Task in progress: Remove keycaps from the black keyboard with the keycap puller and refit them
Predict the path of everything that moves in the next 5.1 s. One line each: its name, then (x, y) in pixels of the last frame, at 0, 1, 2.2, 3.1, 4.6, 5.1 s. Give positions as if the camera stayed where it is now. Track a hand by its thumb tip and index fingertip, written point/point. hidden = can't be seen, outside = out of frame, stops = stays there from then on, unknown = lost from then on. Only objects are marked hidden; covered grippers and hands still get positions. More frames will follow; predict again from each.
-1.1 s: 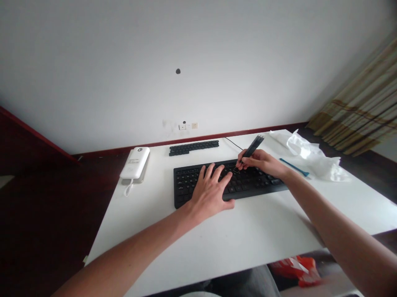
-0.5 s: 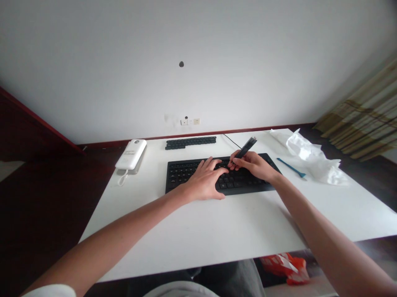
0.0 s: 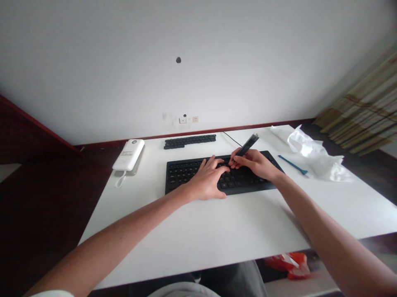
black keycap puller: (247, 146) (243, 151) (251, 147) (249, 146) (254, 152) (255, 137)
left hand: (224, 198)/(230, 173) (224, 195)/(232, 183) (227, 194)/(233, 173) (232, 198)/(235, 172) (234, 194)/(237, 174) (233, 195)/(239, 174)
right hand: (234, 158)/(232, 160) (232, 165)/(228, 167) (239, 160)/(234, 160) (237, 161)/(234, 161) (244, 167)/(236, 166) (248, 150)/(243, 154)

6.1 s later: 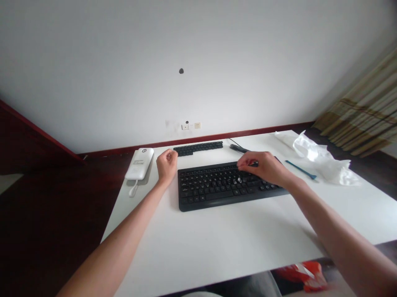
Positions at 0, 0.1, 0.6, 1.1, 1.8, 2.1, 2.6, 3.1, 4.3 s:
black keycap: hidden hidden hidden hidden hidden hidden (210, 160) (210, 158) (199, 156)
left hand: (175, 153)/(170, 162) (175, 153)/(170, 162) (174, 153)/(170, 162) (175, 153)/(170, 162) (177, 153)/(172, 162) (177, 153)/(172, 162) (180, 153)/(174, 163) (181, 153)/(175, 163) (193, 162)/(197, 164)
right hand: (239, 168)/(239, 168) (225, 178)/(225, 178) (213, 184)/(210, 185) (212, 189)/(212, 187) (216, 181)/(213, 187) (217, 181)/(214, 188) (212, 159)/(209, 162) (216, 157)/(214, 158) (204, 156)/(201, 157)

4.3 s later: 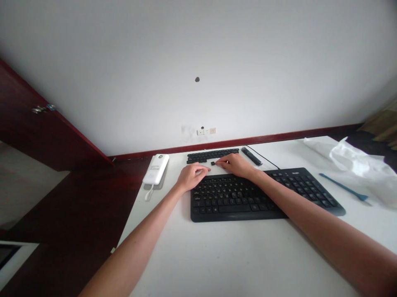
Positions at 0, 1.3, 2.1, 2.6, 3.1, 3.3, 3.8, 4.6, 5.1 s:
black keycap: hidden hidden hidden hidden hidden hidden (231, 193) (230, 164) (225, 163)
left hand: (206, 170)/(211, 172) (206, 171)/(211, 164) (206, 170)/(209, 164) (206, 170)/(209, 163) (206, 170)/(210, 163) (206, 170)/(210, 165) (205, 171)/(210, 166) (206, 170)/(210, 166) (205, 170)/(213, 168)
right hand: (219, 163)/(216, 164) (219, 162)/(213, 160) (219, 162)/(211, 160) (225, 164)/(221, 166) (241, 195)/(234, 189) (239, 199)/(231, 195) (238, 197)/(228, 196) (232, 164)/(225, 164) (235, 162)/(231, 167)

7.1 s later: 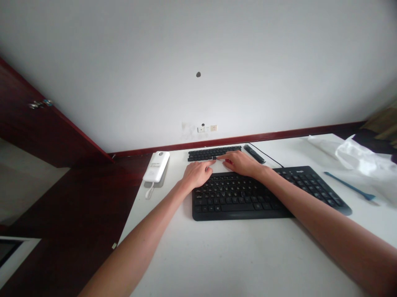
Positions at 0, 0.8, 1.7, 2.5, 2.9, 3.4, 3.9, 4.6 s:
right hand: (225, 162)/(216, 158) (225, 162)/(216, 158) (225, 162)/(216, 158) (229, 163)/(228, 165) (230, 164)/(230, 167) (235, 166)/(234, 171) (237, 166)/(238, 172) (249, 196)/(243, 195)

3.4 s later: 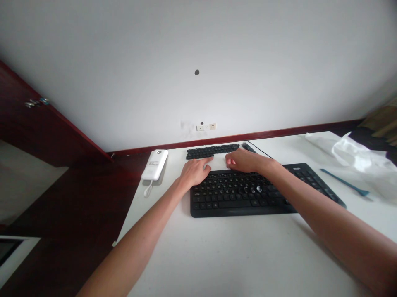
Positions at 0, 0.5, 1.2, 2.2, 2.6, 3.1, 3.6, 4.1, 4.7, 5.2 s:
black keycap: hidden hidden hidden (224, 160) (223, 159) (220, 157) (218, 158) (217, 157) stops
right hand: (233, 164)/(232, 169) (235, 164)/(236, 170) (246, 193)/(240, 192) (226, 158)/(227, 160) (230, 161)/(230, 165) (225, 158)/(223, 161) (223, 158)/(220, 160) (222, 160)/(218, 162) (221, 159)/(215, 159) (222, 159)/(215, 158)

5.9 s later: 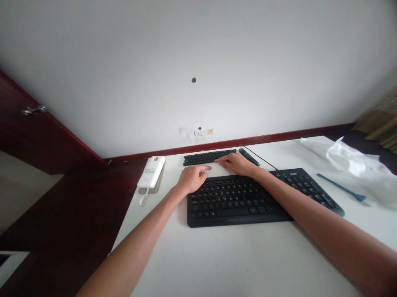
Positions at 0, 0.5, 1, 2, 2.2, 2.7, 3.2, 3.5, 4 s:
black keycap: hidden hidden hidden (222, 174) (222, 174) (228, 168) (225, 169) stops
right hand: (221, 162)/(214, 163) (238, 181)/(237, 182) (241, 190)/(238, 191) (227, 173)/(223, 172) (226, 173)/(223, 175) (234, 166)/(231, 167) (226, 171)/(226, 170) (225, 166)/(223, 169) (232, 166)/(233, 169)

